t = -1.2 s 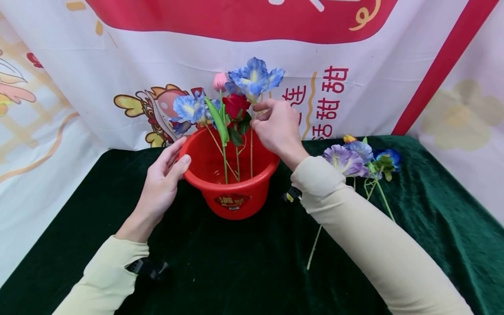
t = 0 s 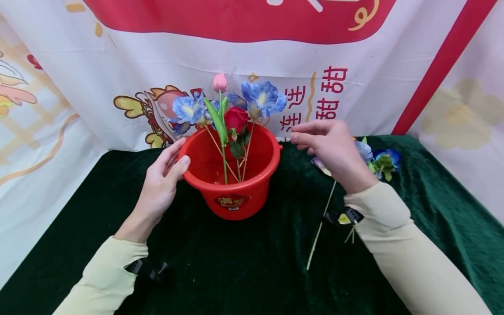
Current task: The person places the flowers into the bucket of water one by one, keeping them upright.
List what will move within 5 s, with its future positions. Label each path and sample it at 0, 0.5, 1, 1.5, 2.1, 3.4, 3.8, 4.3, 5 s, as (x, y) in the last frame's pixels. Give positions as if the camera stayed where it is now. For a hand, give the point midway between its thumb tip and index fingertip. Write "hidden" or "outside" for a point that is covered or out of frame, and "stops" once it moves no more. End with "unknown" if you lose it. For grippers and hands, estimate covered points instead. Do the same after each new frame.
purple iris flower: (321, 164) (321, 164) (321, 164) (338, 164) (334, 161) (327, 144) (324, 120) (311, 85) (298, 76)
right hand: (288, 131) (326, 162) (328, 176) (327, 187) (326, 183) (323, 165) (320, 143) (303, 106) (281, 105)

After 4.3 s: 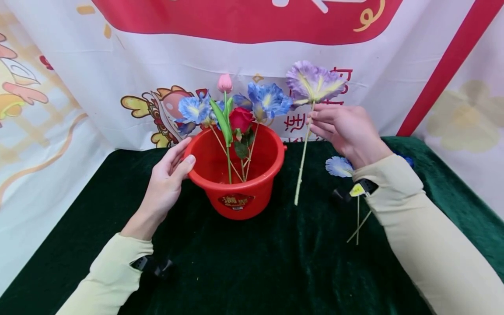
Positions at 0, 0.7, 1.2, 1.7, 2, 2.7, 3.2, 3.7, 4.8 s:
purple iris flower: (316, 86) (303, 77) (278, 88) (287, 92) (292, 95) (293, 100) stops
right hand: (307, 107) (286, 105) (267, 118) (269, 122) (274, 125) (297, 134) (342, 150) (356, 163) (356, 177)

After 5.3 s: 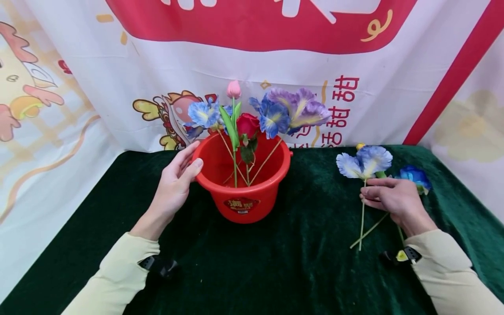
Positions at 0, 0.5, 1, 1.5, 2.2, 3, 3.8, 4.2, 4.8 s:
blue iris flower: (365, 164) (371, 152) (368, 147) (363, 121) (330, 93) (300, 110) (308, 126) stops
right hand: (360, 184) (358, 172) (347, 167) (335, 142) (300, 115) (282, 130) (289, 134) (291, 143) (333, 162)

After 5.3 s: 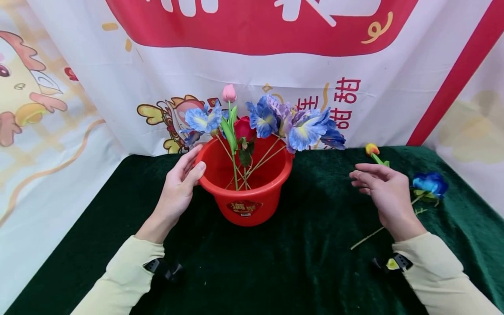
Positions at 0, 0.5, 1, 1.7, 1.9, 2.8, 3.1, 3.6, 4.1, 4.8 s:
yellow-orange tulip: (380, 162) (380, 162) (380, 162) (385, 176) (385, 174) (382, 156) (374, 161) (385, 156) (393, 148) (385, 138)
right hand: (351, 166) (370, 168) (392, 175) (391, 188) (387, 186) (378, 168) (368, 174) (378, 171) (383, 159) (374, 142)

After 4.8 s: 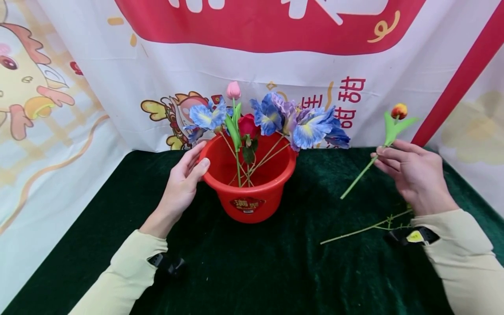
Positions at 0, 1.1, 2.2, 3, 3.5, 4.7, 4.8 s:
yellow-orange tulip: (390, 137) (371, 119) (323, 123) (341, 121) stops
right hand: (378, 141) (362, 121) (305, 137) (315, 139) (326, 143) (391, 183) (392, 188)

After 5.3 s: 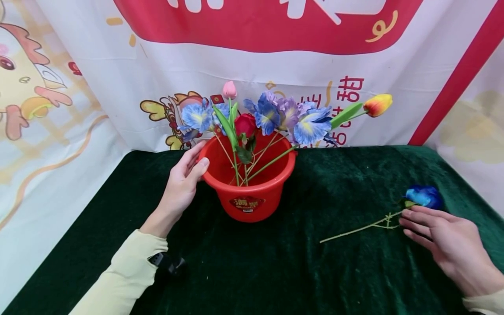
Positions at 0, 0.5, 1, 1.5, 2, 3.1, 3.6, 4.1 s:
blue rose: (423, 198) (419, 200) (413, 172) (402, 142) (433, 134) (388, 110) (334, 121) hidden
right hand: (401, 208) (393, 208) (383, 186) (370, 160) (393, 144) (344, 125) (303, 135) unknown

